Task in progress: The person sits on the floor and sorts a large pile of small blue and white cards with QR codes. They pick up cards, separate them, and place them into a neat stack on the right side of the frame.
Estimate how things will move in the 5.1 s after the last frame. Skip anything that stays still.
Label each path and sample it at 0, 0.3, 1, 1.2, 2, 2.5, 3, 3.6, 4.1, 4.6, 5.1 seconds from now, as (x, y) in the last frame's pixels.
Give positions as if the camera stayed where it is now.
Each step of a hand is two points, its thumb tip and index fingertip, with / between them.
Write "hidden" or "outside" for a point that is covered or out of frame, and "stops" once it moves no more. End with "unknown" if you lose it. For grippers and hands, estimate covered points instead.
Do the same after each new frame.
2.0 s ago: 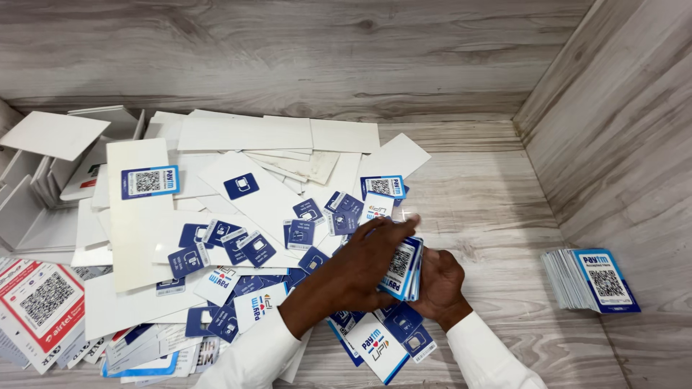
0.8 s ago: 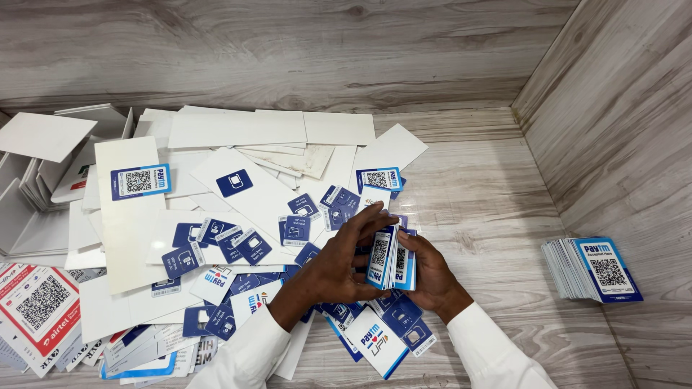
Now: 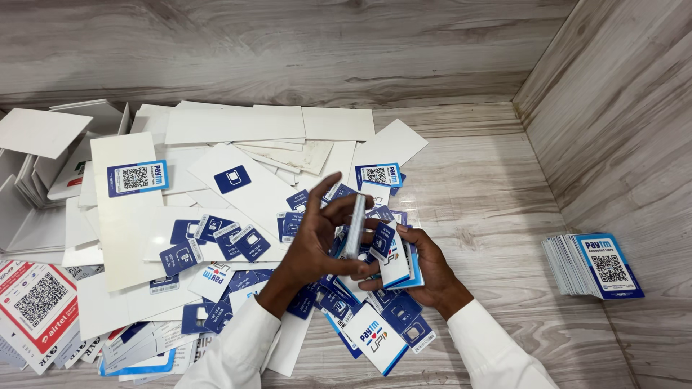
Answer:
bunch of Paytm QR cards: (356, 227) (344, 222) (392, 258) (397, 260) (402, 262) (406, 263) (380, 255) (385, 301) (389, 321) (535, 244) (592, 249)
left hand: (362, 271)/(338, 177) (354, 263)/(326, 171) (404, 306)/(393, 211) (393, 323)/(401, 223) (389, 295)/(408, 235) (394, 312)/(411, 239) (365, 250)/(342, 185) (379, 349)/(388, 245) (385, 363)/(392, 260) (387, 351)/(376, 258) (367, 301)/(350, 245)
right hand: (400, 226)/(367, 226) (393, 235)/(370, 215) (391, 268)/(380, 219) (396, 274)/(381, 216) (380, 270)/(381, 233) (385, 267)/(378, 245) (366, 284)/(392, 215) (392, 311)/(382, 276) (409, 322)/(396, 289) (514, 268)/(558, 227) (571, 275)/(615, 262)

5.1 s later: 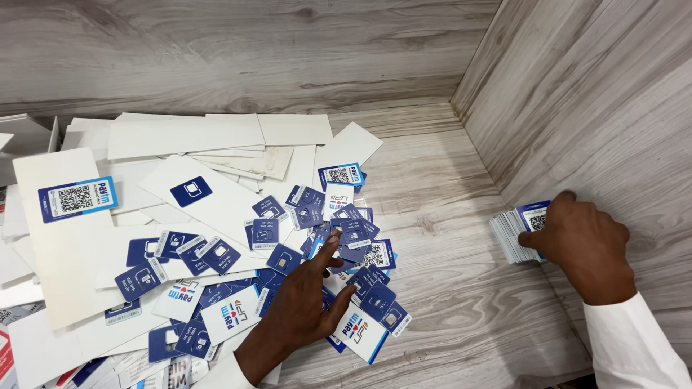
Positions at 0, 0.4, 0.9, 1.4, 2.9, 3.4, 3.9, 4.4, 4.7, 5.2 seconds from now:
bunch of Paytm QR cards: (536, 221) (535, 224) (550, 232) stops
bunch of small blue SIM cards: (354, 232) (354, 232) (354, 232) (357, 242) (365, 241) (366, 227) (368, 223) (365, 231) (369, 225) (371, 233)
left hand: (352, 293)/(333, 241) (347, 287)/(327, 238) (314, 275)/(305, 228) (359, 272)/(351, 225) (351, 255)/(350, 232) (346, 231)/(345, 225) (347, 234)/(344, 200) (353, 246)/(359, 203) (360, 247)/(358, 200) (377, 265)/(370, 204)
right hand: (522, 246)/(554, 231) (529, 242)/(549, 237) (417, 303)/(434, 248) (367, 274)/(368, 228) (362, 252)/(364, 239) (371, 232)/(371, 232) (370, 236)/(375, 225) (368, 244)/(363, 239) (370, 237)/(367, 236) (368, 242)/(361, 244)

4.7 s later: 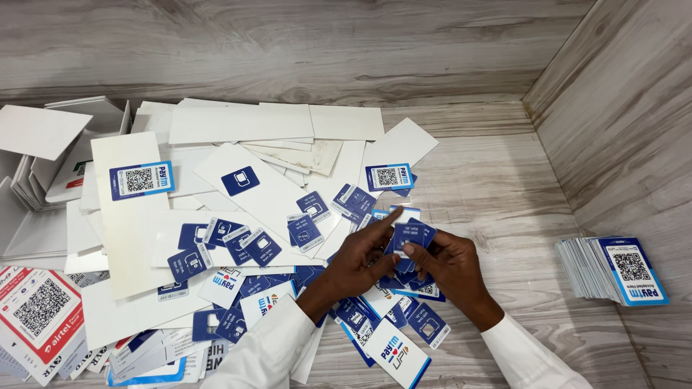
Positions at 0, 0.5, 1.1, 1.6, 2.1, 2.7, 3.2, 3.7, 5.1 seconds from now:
bunch of small blue SIM cards: (410, 240) (410, 250) (416, 260) (418, 252) (417, 251) (417, 254) (414, 244) (419, 248) (435, 233)
small blue SIM card: (304, 231) (304, 231) (304, 231) (304, 231) (305, 229) (311, 197) (403, 242) hidden hidden
left hand: (398, 261)/(400, 210) (414, 283)/(413, 218) (417, 288)/(405, 220) (397, 291)/(398, 211) (295, 257)/(319, 204) (314, 210)/(317, 181) (411, 258)/(394, 226) (416, 282)/(378, 199) (405, 265)/(401, 207)
right hand: (409, 249)/(406, 247) (407, 255)/(399, 256) (427, 266)/(405, 242) (427, 256)/(410, 239) (424, 254)/(407, 239) (424, 258)/(407, 240) (412, 268)/(413, 229) (427, 266)/(409, 234) (446, 234)/(427, 222)

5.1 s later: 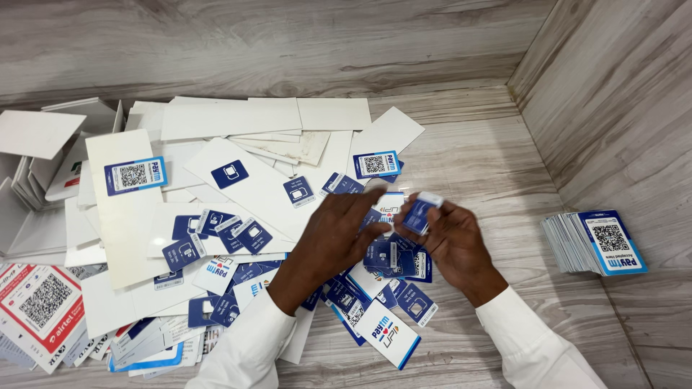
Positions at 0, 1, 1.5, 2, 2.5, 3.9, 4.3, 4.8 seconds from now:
bunch of small blue SIM cards: (422, 213) (384, 227) (388, 234) (397, 232) (398, 246) (438, 202) (428, 207) (400, 225)
small blue SIM card: hidden hidden hidden hidden hidden (403, 248) (380, 213) (393, 227)
left hand: (393, 244)/(387, 188) (381, 229)/(379, 214) (391, 240)/(370, 208) (397, 257)/(364, 196) (401, 273)/(373, 201) (394, 261)/(388, 243) (366, 217)/(367, 213) (385, 229)/(382, 226)
right hand: (432, 213)/(414, 204) (387, 247)/(382, 217) (393, 248)/(381, 225) (408, 240)/(390, 221) (405, 246)/(387, 229) (444, 201)/(429, 186) (427, 212)/(419, 192) (402, 248)/(395, 209)

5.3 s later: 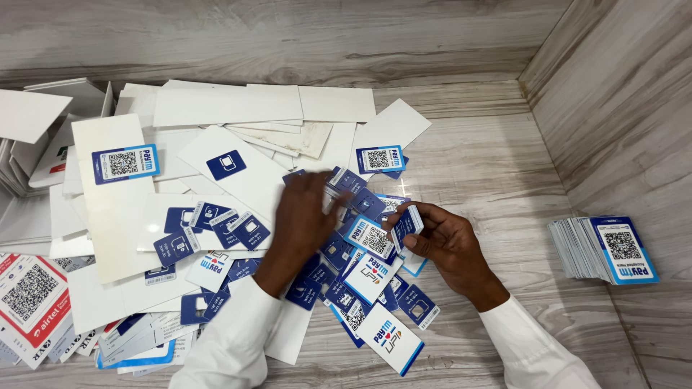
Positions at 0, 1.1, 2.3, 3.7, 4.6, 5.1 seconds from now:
bunch of small blue SIM cards: (407, 225) (419, 219) (410, 220) (407, 249) (428, 214) (426, 211)
small blue SIM card: (295, 179) (350, 189) (391, 234) hidden hidden hidden
few small blue SIM cards: hidden hidden (345, 195) (345, 195) (361, 206) (373, 220)
left hand: (350, 199)/(328, 174) (352, 202)/(343, 173) (396, 237)/(379, 214) (396, 270)/(422, 214) (372, 216)/(339, 191) (377, 247)/(372, 201)
right hand: (405, 241)/(398, 210) (415, 232)/(410, 203) (411, 237)/(400, 208) (418, 258)/(402, 236) (434, 213)/(419, 202) (431, 211)/(418, 199)

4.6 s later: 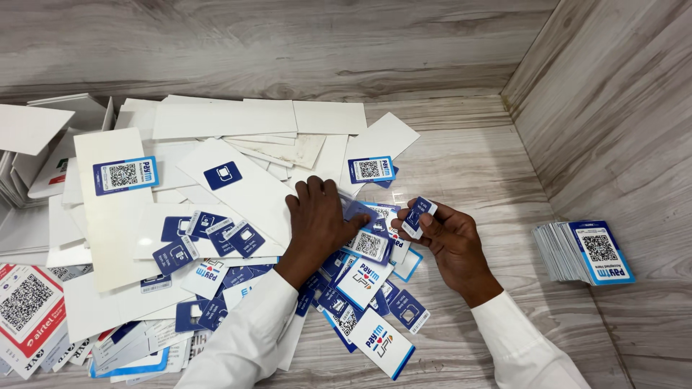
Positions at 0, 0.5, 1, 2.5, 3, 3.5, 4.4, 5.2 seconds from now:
bunch of small blue SIM cards: (418, 216) (416, 213) (413, 214) (414, 220) (409, 221) (404, 224) (410, 214) (401, 245)
few small blue SIM cards: (355, 211) (366, 225) (365, 230) (354, 242) (348, 246) (344, 210) (404, 217) hidden
left hand: (365, 221)/(333, 197) (371, 251)/(365, 207) (366, 258)/(364, 220) (347, 265)/(353, 229) (346, 268)/(350, 230) (348, 222)/(347, 211) (388, 235)/(402, 212) (397, 273)/(404, 239)
right hand: (424, 215)/(410, 205) (421, 213)/(408, 202) (417, 215)/(405, 203) (414, 222)/(405, 208) (411, 223)/(402, 209) (406, 228)/(395, 212) (419, 220)/(407, 198) (415, 241)/(396, 230)

